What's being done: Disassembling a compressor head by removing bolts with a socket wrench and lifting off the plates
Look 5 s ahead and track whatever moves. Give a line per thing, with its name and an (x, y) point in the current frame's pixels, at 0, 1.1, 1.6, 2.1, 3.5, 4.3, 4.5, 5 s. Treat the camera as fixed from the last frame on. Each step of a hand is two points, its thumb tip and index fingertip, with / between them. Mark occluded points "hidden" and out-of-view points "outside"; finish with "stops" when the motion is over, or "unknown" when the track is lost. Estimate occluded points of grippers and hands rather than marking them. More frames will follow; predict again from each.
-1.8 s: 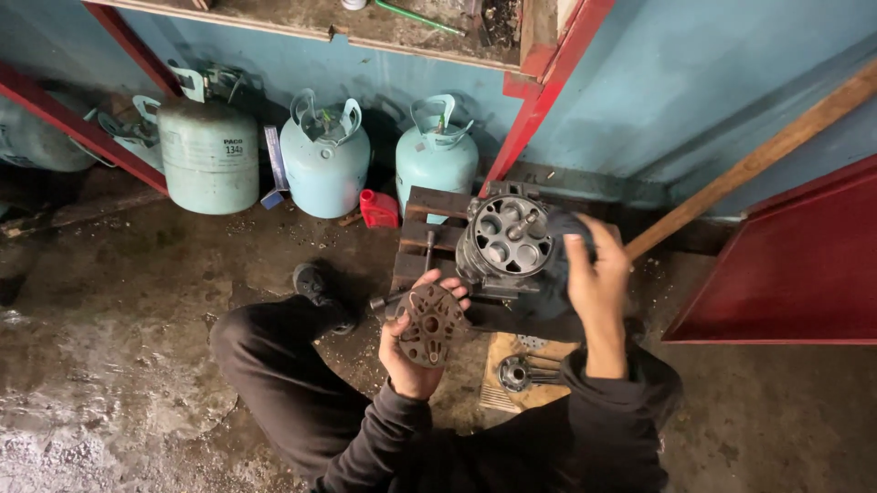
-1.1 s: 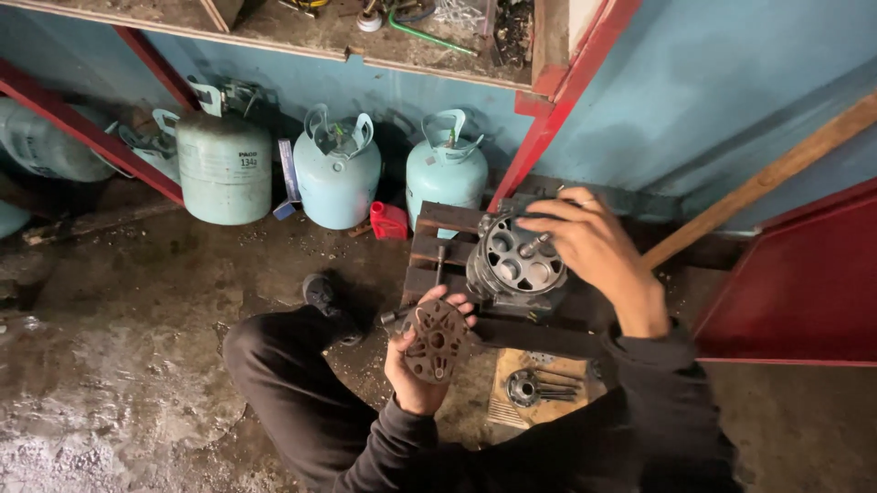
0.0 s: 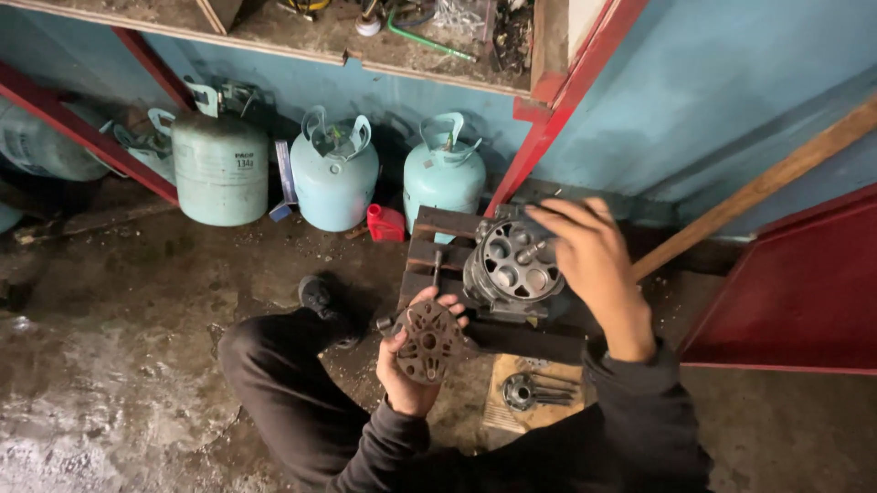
round metal valve plate: (428, 341) (455, 338) (492, 330) (505, 312) (523, 251) (524, 249) (526, 248) (527, 242)
left hand: (401, 333)/(434, 290) (420, 328)/(449, 274) (458, 327)/(469, 318) (472, 313)/(469, 307) (489, 264)/(487, 259) (489, 270)/(486, 268) (488, 267)/(487, 266) (484, 252)/(488, 250)
right hand: (565, 243)/(529, 209) (574, 318)/(572, 306) (532, 338)/(525, 334) (539, 322)/(540, 302) (559, 249)/(561, 235) (561, 262)/(567, 236) (558, 265)/(566, 230) (556, 267)/(568, 226)

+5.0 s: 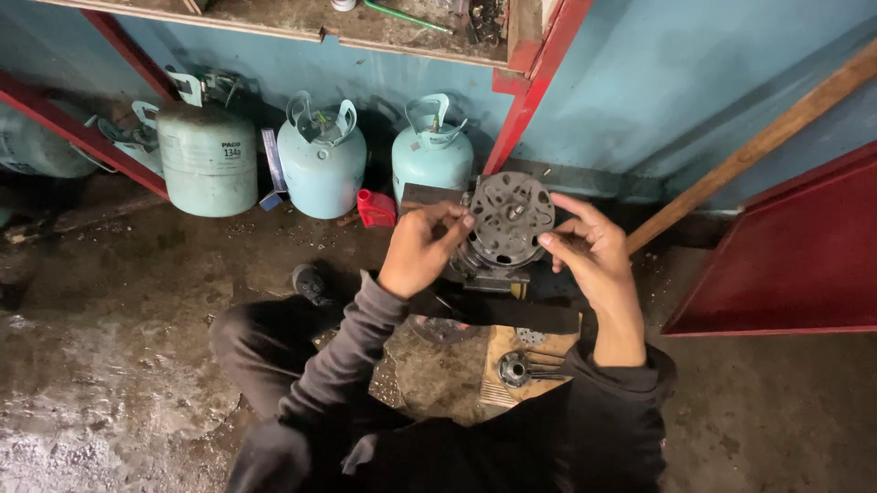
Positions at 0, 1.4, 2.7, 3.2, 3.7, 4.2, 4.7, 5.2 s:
round metal valve plate: (511, 214) (535, 201) (565, 246) (558, 243) stops
left hand: (469, 224)/(473, 223) (483, 206)/(490, 211) (513, 402)/(520, 401) (517, 389)/(521, 383) (492, 386)/(486, 377) (503, 392)/(503, 375) (503, 400)/(506, 389) (498, 398)/(495, 397)
right hand: (541, 239)/(553, 199) (566, 230)/(586, 181) (580, 279)/(599, 256) (666, 326)/(665, 321) (595, 365)/(594, 367) (512, 392)/(516, 393) (515, 390)/(517, 391) (523, 388)/(525, 389)

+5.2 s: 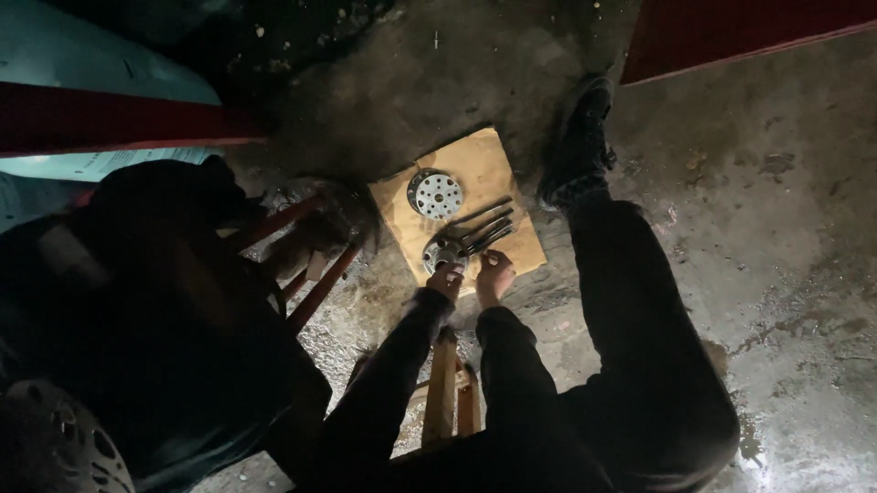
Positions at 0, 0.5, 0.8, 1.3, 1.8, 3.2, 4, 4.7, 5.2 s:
left hand: (466, 276)/(464, 274) (473, 255)/(480, 250) (476, 252)/(478, 242) (425, 252)/(419, 228) (478, 272)/(470, 240) (421, 193)/(439, 187) (407, 190)/(441, 178) outside outside
right hand: (485, 254)/(489, 251) (473, 251)/(479, 248) (469, 250)/(475, 248) (465, 253)/(471, 250) (466, 246)/(472, 244) (452, 219)/(460, 219) (425, 356)/(431, 332) outside outside

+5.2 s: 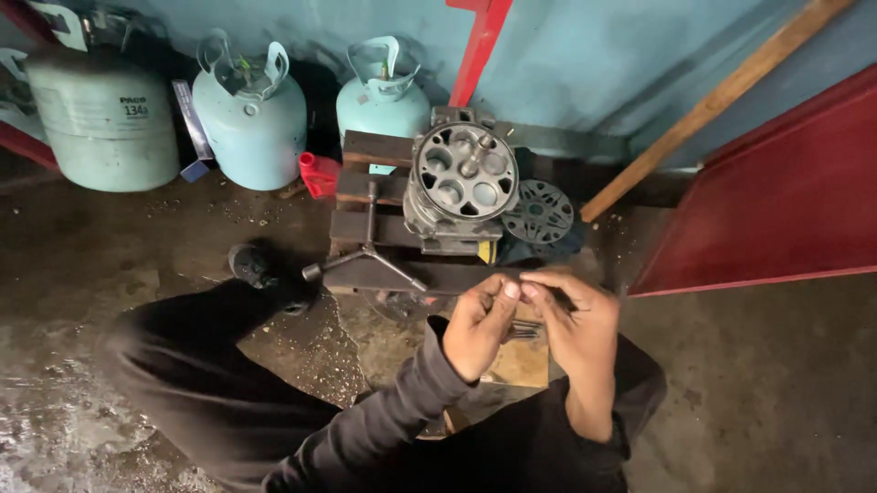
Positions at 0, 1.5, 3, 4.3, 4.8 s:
small metal dowel pin: hidden (500, 272) (430, 279) (423, 277) (415, 274)
left hand: (511, 283)/(523, 304) (492, 274)/(505, 282) (414, 272)/(438, 279) (410, 268)/(432, 281) (399, 266)/(421, 272)
right hand: (520, 289)/(520, 280) (506, 336)/(519, 322) (535, 191)/(517, 173) (513, 167)/(518, 169) (521, 167)/(525, 167)

